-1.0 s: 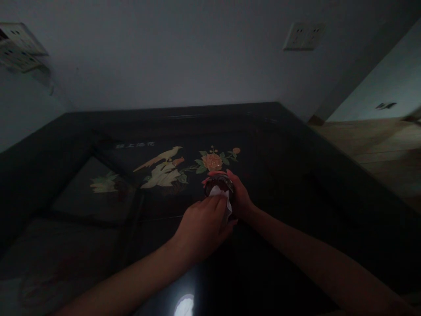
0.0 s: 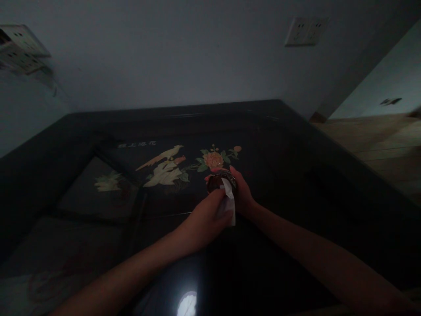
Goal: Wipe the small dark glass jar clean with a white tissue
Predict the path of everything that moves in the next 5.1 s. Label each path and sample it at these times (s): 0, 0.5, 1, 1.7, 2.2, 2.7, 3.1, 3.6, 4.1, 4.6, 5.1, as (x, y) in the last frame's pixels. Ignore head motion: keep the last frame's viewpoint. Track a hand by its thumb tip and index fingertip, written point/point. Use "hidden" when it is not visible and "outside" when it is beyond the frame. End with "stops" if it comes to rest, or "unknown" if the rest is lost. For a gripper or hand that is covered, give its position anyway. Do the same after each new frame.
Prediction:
white tissue: (228, 201) (218, 189) (227, 199) (218, 189) (228, 197) (217, 190) (220, 190) (228, 199) (217, 189) (225, 197) (219, 191)
left hand: (229, 211)/(233, 202) (218, 210)/(222, 198) (231, 214)/(233, 206) (216, 207)/(223, 194) (232, 214)/(234, 204) (217, 209)/(225, 196) (217, 214)/(226, 196) (230, 215)/(234, 202) (214, 206)/(222, 199) (225, 208)/(227, 205) (214, 205)/(222, 201)

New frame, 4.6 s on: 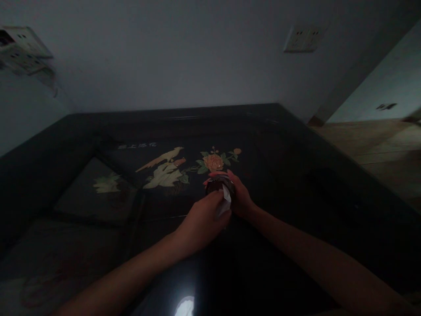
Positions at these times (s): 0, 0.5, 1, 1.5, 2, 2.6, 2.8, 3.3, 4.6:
white tissue: (225, 200) (219, 193) (214, 184) (221, 189) (217, 188) (227, 193) (222, 191) (215, 189) (222, 199)
left hand: (225, 211)/(227, 208) (214, 208)/(222, 204) (208, 192)/(213, 194) (216, 204)/(225, 196) (209, 201)/(221, 196) (223, 210)/(233, 204) (229, 217)/(226, 204) (213, 207)/(223, 195) (216, 208)/(221, 194)

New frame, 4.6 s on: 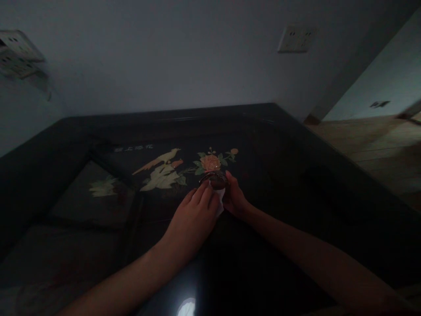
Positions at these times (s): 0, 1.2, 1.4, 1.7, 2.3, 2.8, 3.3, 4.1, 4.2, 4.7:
white tissue: (219, 199) (219, 199) (214, 196) (221, 201) (215, 190) (217, 194) (225, 200) (222, 204) (221, 205) (211, 188)
left hand: (213, 209)/(218, 195) (212, 208)/(220, 197) (209, 208)/(216, 194) (213, 211)/(220, 199) (209, 207)/(220, 194) (207, 206)/(220, 196) (213, 213)/(227, 189) (208, 210)/(227, 194) (208, 209)/(226, 195) (206, 204)/(215, 196)

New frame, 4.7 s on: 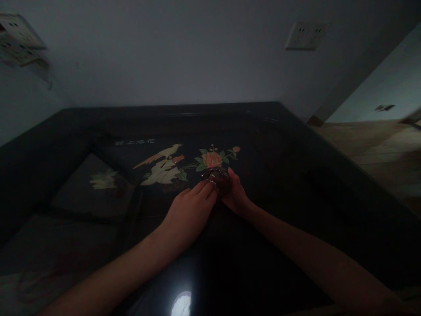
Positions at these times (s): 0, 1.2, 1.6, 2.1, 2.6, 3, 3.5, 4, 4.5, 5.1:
white tissue: (213, 184) (215, 186) (225, 200) (223, 196) (221, 193) (225, 198) (196, 186) (221, 205) (218, 191) hidden
left hand: (208, 199)/(217, 192) (207, 199)/(218, 191) (219, 213)/(231, 191) (212, 203)/(221, 193) (212, 210)/(223, 193) (219, 208)/(230, 189) (209, 199)/(219, 191) (222, 211)/(232, 193) (213, 207)/(221, 195) (215, 209)/(225, 196)

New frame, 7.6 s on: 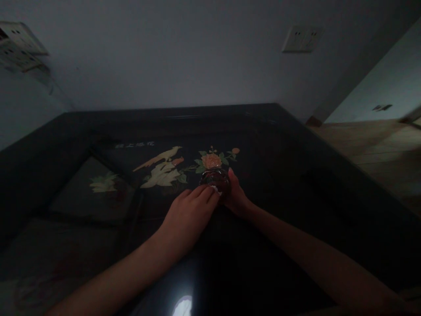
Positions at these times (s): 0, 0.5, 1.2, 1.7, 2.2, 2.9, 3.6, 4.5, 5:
white tissue: (214, 189) (190, 194) (220, 199) (213, 187) (221, 194) (207, 188) (225, 204) (218, 193) (224, 203)
left hand: (209, 204)/(218, 197) (201, 205)/(212, 192) (214, 207)/(223, 189) (204, 199)/(216, 192) (218, 206)/(227, 198) (207, 205)/(219, 196) (229, 218)/(231, 190) (218, 212)/(223, 198) (224, 212)/(232, 190)

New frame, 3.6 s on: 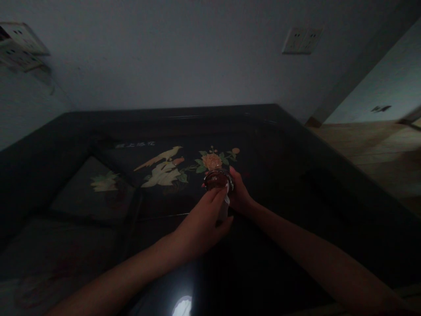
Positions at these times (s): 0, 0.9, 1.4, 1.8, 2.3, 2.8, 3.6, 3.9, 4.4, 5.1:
white tissue: (226, 203) (219, 192) (225, 202) (205, 187) (225, 199) (215, 189) (226, 208) (221, 191) (203, 187) (225, 205)
left hand: (229, 216)/(232, 189) (218, 210)/(224, 197) (225, 211)/(232, 189) (210, 203)/(220, 192) (223, 215)/(230, 193) (214, 207)/(222, 193) (229, 219)/(232, 188) (220, 213)/(226, 195) (209, 205)/(220, 192) (225, 220)/(230, 192)

